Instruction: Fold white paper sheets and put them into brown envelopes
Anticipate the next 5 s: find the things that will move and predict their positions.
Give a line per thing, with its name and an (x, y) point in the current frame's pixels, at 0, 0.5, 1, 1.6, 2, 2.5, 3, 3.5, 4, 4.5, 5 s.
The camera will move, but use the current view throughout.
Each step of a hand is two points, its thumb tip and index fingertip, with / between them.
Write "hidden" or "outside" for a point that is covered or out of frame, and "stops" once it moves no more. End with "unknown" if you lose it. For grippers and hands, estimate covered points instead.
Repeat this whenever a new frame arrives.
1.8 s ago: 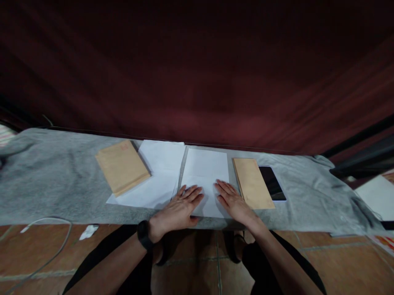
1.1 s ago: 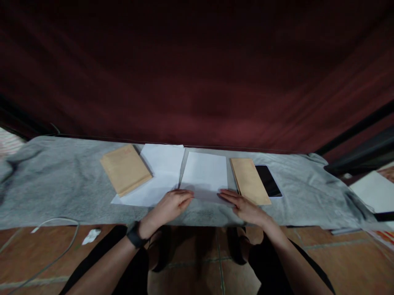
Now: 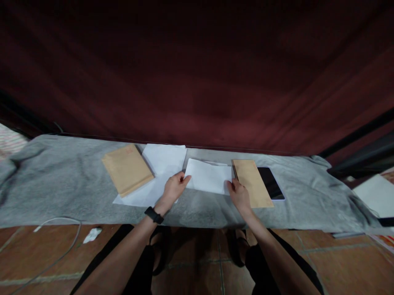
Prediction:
left hand: (189, 177)/(185, 184) (189, 174)/(186, 178) (190, 175)/(187, 177) (192, 176)/(189, 177) (193, 176)/(191, 172) (207, 182)/(208, 173) (202, 181)/(199, 169) (194, 179)/(194, 169) (186, 185)/(192, 174) (212, 197)/(209, 182) (207, 196)/(208, 183)
right hand: (229, 183)/(228, 185) (227, 180)/(230, 177) (228, 185)/(231, 176) (209, 185)/(210, 174) (207, 188)/(210, 176) (210, 189)/(210, 177) (216, 190)/(222, 178) (219, 192)/(224, 179) (213, 191)/(214, 178) (213, 195)/(211, 181) (218, 196)/(222, 182)

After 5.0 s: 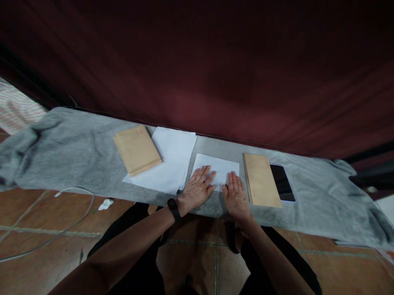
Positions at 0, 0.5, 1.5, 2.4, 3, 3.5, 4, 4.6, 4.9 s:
left hand: (213, 187)/(215, 174) (212, 186)/(215, 174) (204, 184)/(204, 170) (214, 179)/(218, 167) (206, 174)/(204, 161) (212, 175)/(212, 161) (216, 173)/(219, 160) (207, 169)/(205, 156) (207, 174)/(206, 160)
right hand: (225, 188)/(230, 174) (220, 187)/(224, 173) (224, 193)/(235, 179) (216, 179)/(218, 168) (223, 180)/(233, 169) (226, 178)/(233, 168) (219, 170)/(220, 162) (225, 173)/(234, 164) (227, 178)/(234, 166)

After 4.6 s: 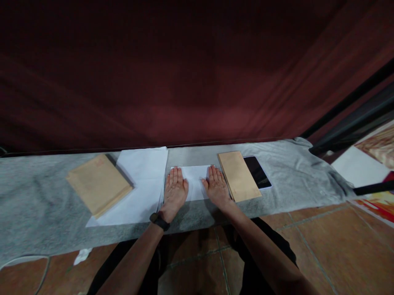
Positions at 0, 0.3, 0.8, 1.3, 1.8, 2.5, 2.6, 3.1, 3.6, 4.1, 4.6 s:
left hand: (184, 182)/(180, 169) (185, 187)/(180, 173) (192, 208)/(192, 190) (193, 211)/(182, 192) (187, 209)/(180, 191) (191, 197)/(193, 182) (190, 196)/(190, 181) (184, 193)/(177, 179) (192, 191)/(191, 176) (193, 185)/(193, 172) (186, 181)/(182, 169)
right hand: (203, 181)/(210, 168) (205, 185)/(210, 171) (194, 211)/(197, 192) (204, 209)/(211, 189) (207, 207)/(214, 188) (195, 197)/(197, 182) (196, 196)/(199, 180) (203, 194)/(211, 177) (199, 190)/(202, 175) (195, 184)/(196, 174) (200, 182)/(206, 169)

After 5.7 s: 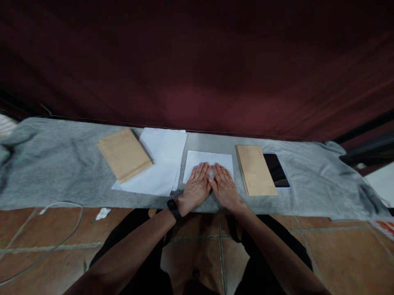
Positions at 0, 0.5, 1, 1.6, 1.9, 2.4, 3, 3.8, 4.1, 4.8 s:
white paper sheet: (209, 168) (208, 168) (209, 168) (209, 168) (210, 162) (207, 153) (210, 169) stops
left hand: (209, 182)/(211, 168) (210, 184)/(210, 170) (210, 186)/(209, 171) (208, 185)/(215, 179) (207, 175)/(212, 170) (203, 162)/(197, 158) (196, 172)/(189, 158) (216, 193)/(214, 174) (206, 188)/(210, 175) (199, 187)/(206, 181)
right hand: (211, 181)/(213, 167) (218, 183)/(222, 168) (218, 187)/(220, 171) (223, 186)/(219, 175) (235, 174)/(230, 164) (221, 171)/(217, 166) (231, 173)/(232, 161) (213, 187)/(210, 174) (216, 185)/(220, 171) (219, 186)/(227, 172)

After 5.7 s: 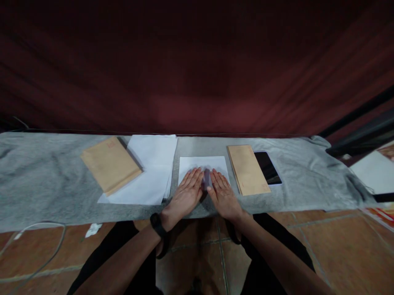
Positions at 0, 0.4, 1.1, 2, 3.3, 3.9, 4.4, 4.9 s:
left hand: (200, 189)/(204, 175) (197, 183)/(198, 168) (193, 177)/(188, 163) (196, 170)/(191, 159) (198, 184)/(196, 169) (194, 182)/(190, 167) (206, 179)/(208, 166) (201, 170)/(199, 159)
right hand: (209, 189)/(210, 173) (204, 185)/(209, 170) (215, 180)/(222, 168) (204, 169)/(211, 158) (206, 185)/(211, 169) (212, 184)/(220, 169) (206, 172)/(206, 162) (206, 171)/(208, 160)

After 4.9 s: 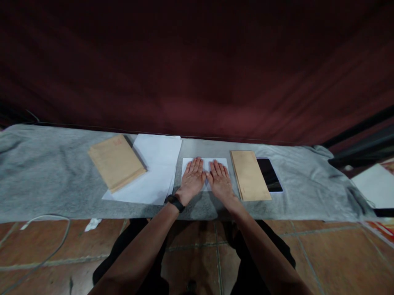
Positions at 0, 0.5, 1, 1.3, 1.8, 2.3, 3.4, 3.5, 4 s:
white paper sheet: (205, 174) (205, 174) (204, 174) (203, 175) (203, 179) (199, 164) (202, 170) stops
left hand: (203, 173)/(202, 162) (198, 170)/(195, 159) (195, 167)/(193, 157) (194, 165)/(193, 157) (189, 167)/(191, 166) (183, 168)/(181, 168) (189, 180)/(189, 182) (189, 177)/(186, 181) (188, 169)/(187, 174)
right hand: (208, 174)/(211, 163) (211, 175)/(216, 163) (214, 176)/(220, 165) (215, 178)/(219, 166) (216, 178)/(218, 167) (221, 179)/(216, 164) (219, 182)/(218, 185) (219, 179)/(218, 182) (217, 171)/(219, 166)

